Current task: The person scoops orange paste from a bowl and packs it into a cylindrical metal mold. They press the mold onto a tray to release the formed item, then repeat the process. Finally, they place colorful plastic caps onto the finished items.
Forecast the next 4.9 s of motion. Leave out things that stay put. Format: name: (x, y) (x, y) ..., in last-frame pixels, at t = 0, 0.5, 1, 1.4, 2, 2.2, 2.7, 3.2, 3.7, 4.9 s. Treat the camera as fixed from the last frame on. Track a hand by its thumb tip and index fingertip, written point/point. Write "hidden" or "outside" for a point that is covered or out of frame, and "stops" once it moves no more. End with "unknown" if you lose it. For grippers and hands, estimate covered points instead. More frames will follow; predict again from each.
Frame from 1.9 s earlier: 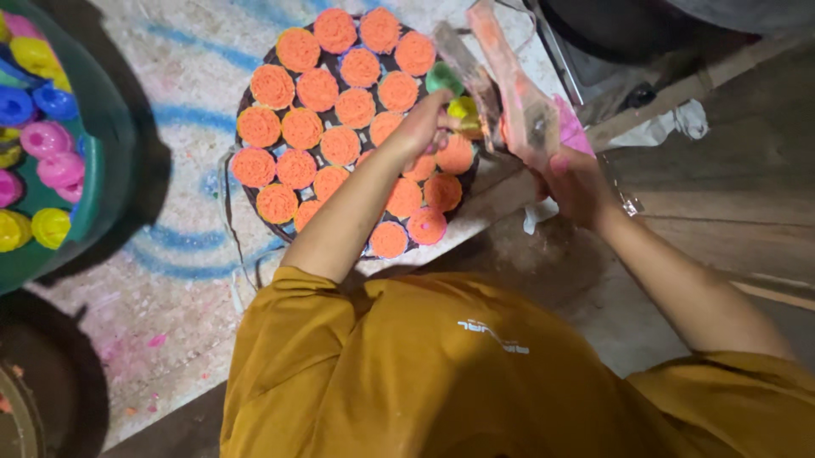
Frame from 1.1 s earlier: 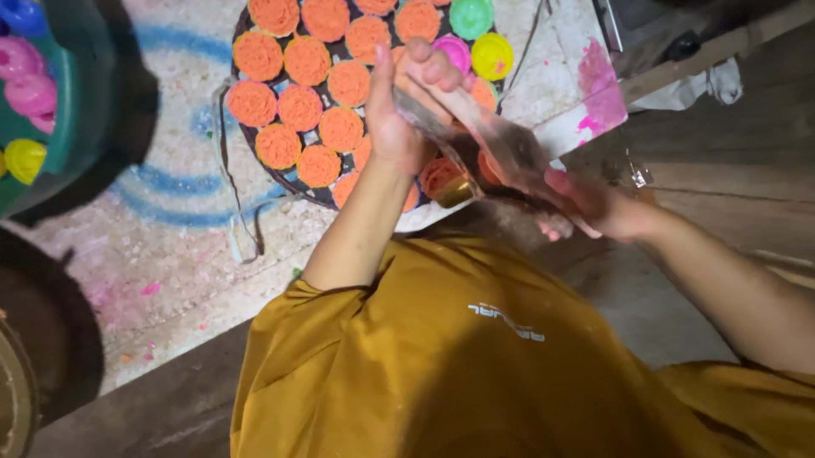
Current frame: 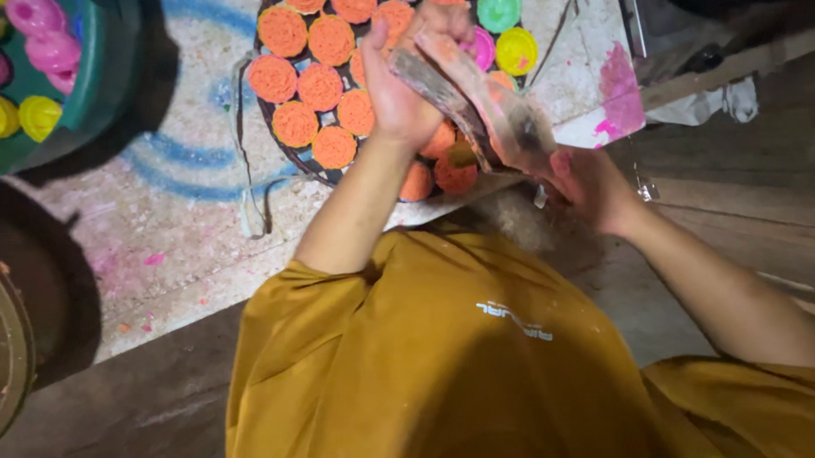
wooden dough press with brass cylinder: (494, 121) (553, 88) (512, 31) (501, 13) (498, 8) outside outside (431, 232) outside (25, 309)
left hand: (384, 26)/(440, 28) (429, 172)/(453, 136) outside outside outside outside (451, 58)/outside (433, 218)/(440, 192) outside (91, 361)/(94, 311)
right hand: (542, 167)/(537, 170) (598, 149)/(552, 139) (577, 41)/(584, 102) (553, 33)/(562, 63) (551, 19)/(560, 46) (552, 11)/(556, 41) outside/(582, 43) (534, 269)/(540, 196) outside (395, 54)/(380, 42)

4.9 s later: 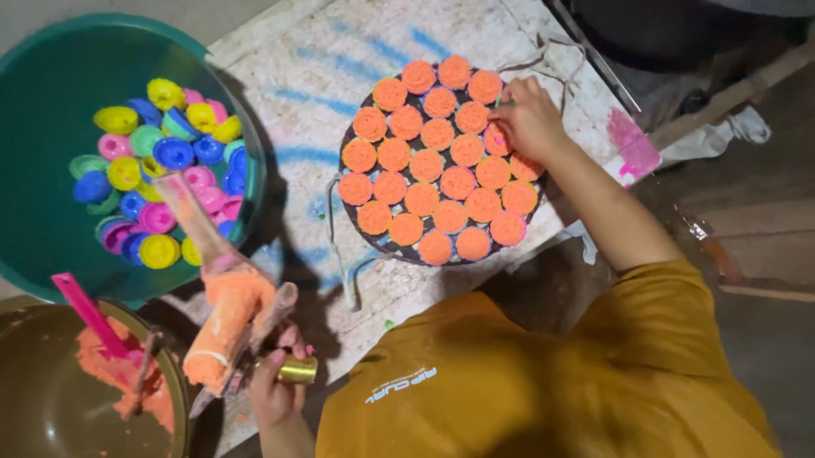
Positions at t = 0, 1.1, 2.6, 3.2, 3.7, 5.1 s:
wooden dough press with brass cylinder: (239, 312) (219, 329) outside outside outside outside
thin wooden stick: (140, 371) (140, 371) (94, 456) outside outside outside
left hand: (278, 357)/(277, 321) (264, 363)/(262, 338) outside outside outside outside
right hand: (500, 127)/(490, 120) (494, 135)/(485, 132) (187, 385)/(158, 390) (166, 445)/(162, 439) outside outside

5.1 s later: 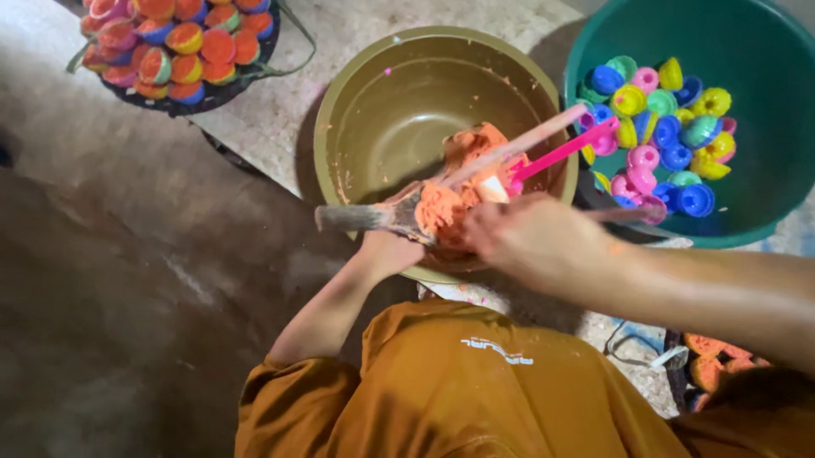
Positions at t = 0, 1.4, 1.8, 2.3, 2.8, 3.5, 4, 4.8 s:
wooden dough press with brass cylinder: (430, 201) (406, 171) (373, 135) (377, 110) (361, 73) (686, 383) outside outside
thin wooden stick: (535, 219) (558, 186) (558, 191) (474, 193) (490, 197) (500, 209) (500, 209) hidden
left hand: (439, 212)/(454, 183) (422, 179)/(396, 120) (389, 156)/(364, 112) (408, 136)/(375, 91) (392, 91)/(373, 53) (636, 367)/(666, 348) outside outside
right hand: (504, 238)/(483, 220) (537, 211)/(521, 192) (553, 210)/(529, 178) (497, 203)/(486, 186) (510, 214)/(499, 196) outside outside outside

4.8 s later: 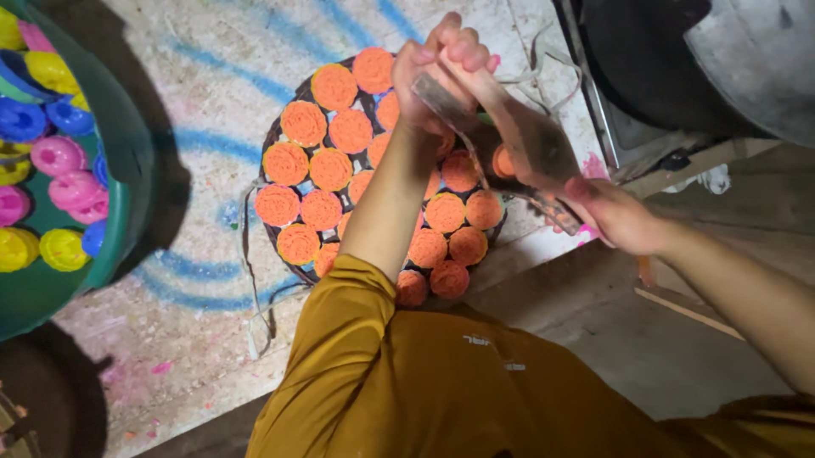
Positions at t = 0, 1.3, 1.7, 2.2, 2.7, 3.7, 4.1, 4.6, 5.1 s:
wooden dough press with brass cylinder: (509, 142) (521, 119) (555, 127) (527, 149) (532, 143) (537, 125) (540, 117) (569, 100) (513, 91)
left hand: (430, 39)/(445, 36) (465, 86)/(480, 88) (479, 157)/(481, 101) (469, 33)/(490, 54) (481, 26)/(497, 39) (488, 6)/(505, 21) (489, 26)/(532, 62) (464, 154)/(477, 108) outside/(447, 2)
right hand: (580, 184)/(564, 211) (567, 171)/(555, 189) (585, 186)/(556, 202) (569, 193)/(543, 216) (558, 187)/(539, 204) (569, 175)/(545, 172) (578, 169)/(560, 183) (607, 149)/(574, 176) (555, 103)/(549, 147)

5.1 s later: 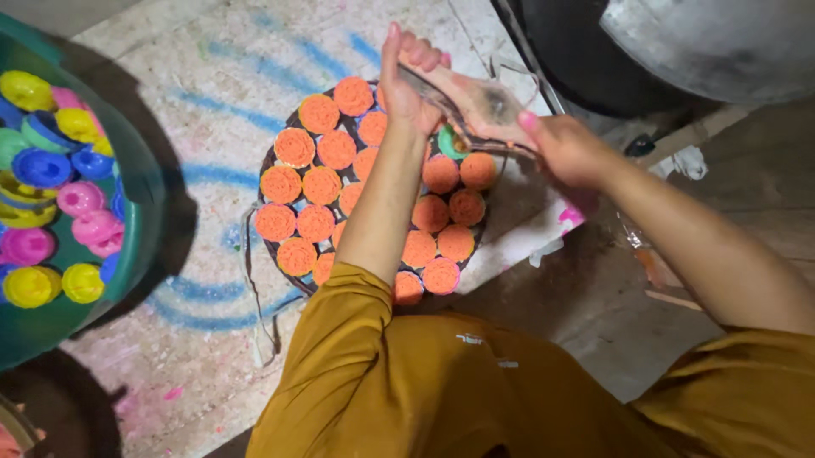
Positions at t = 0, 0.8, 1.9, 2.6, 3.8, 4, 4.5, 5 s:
wooden dough press with brass cylinder: (481, 112) (474, 107) (567, 126) outside outside outside outside outside
left hand: (385, 9)/(400, 41) (386, 22)/(393, 49) (433, 183)/(430, 113) outside/(342, 431) outside outside outside outside
right hand: (528, 115)/(532, 157) (516, 108)/(527, 132) (594, 177)/(561, 191) outside/(378, 429) outside outside outside outside

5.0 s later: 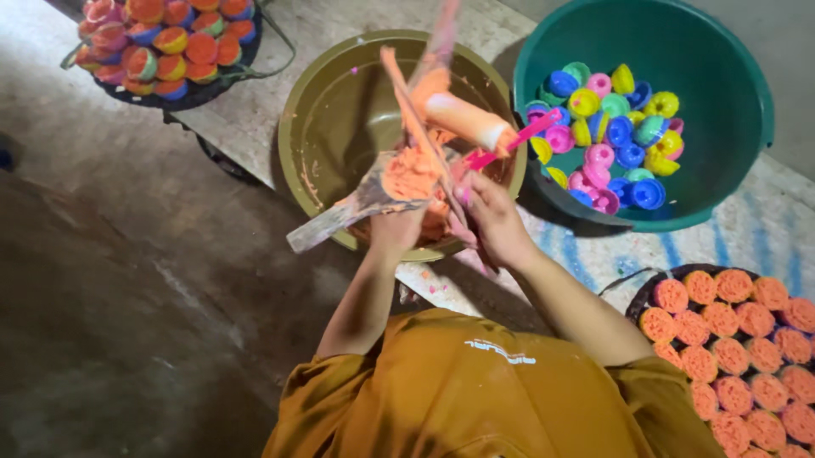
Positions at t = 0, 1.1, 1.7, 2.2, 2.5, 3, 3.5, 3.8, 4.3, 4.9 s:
wooden dough press with brass cylinder: (410, 159) (381, 138) (381, 135) (422, 206) (403, 179) (406, 191) (374, 162) (363, 145) (368, 133) (435, 166)
thin wooden stick: (436, 159) (441, 193) (441, 199) (531, 217) (554, 176) (533, 155) (440, 165) (448, 219) (449, 206) (537, 181)
left hand: (426, 187)/(413, 163) (386, 145)/(349, 104) (392, 148)/(366, 90) (420, 208)/(425, 168) (418, 204)/(411, 168) (416, 212)/(413, 170) (380, 187)/(381, 166) (363, 147)/(350, 108) (395, 156)/(376, 125) (432, 171)/(417, 117)
right hand: (465, 193)/(464, 207) (470, 227)/(461, 202) (481, 224)/(468, 202) (481, 251)/(473, 229) (520, 207)/(514, 193) (495, 193)/(485, 185) (487, 197)/(463, 155) (474, 227)/(463, 207) (468, 216)/(457, 200) (484, 202)/(482, 192)

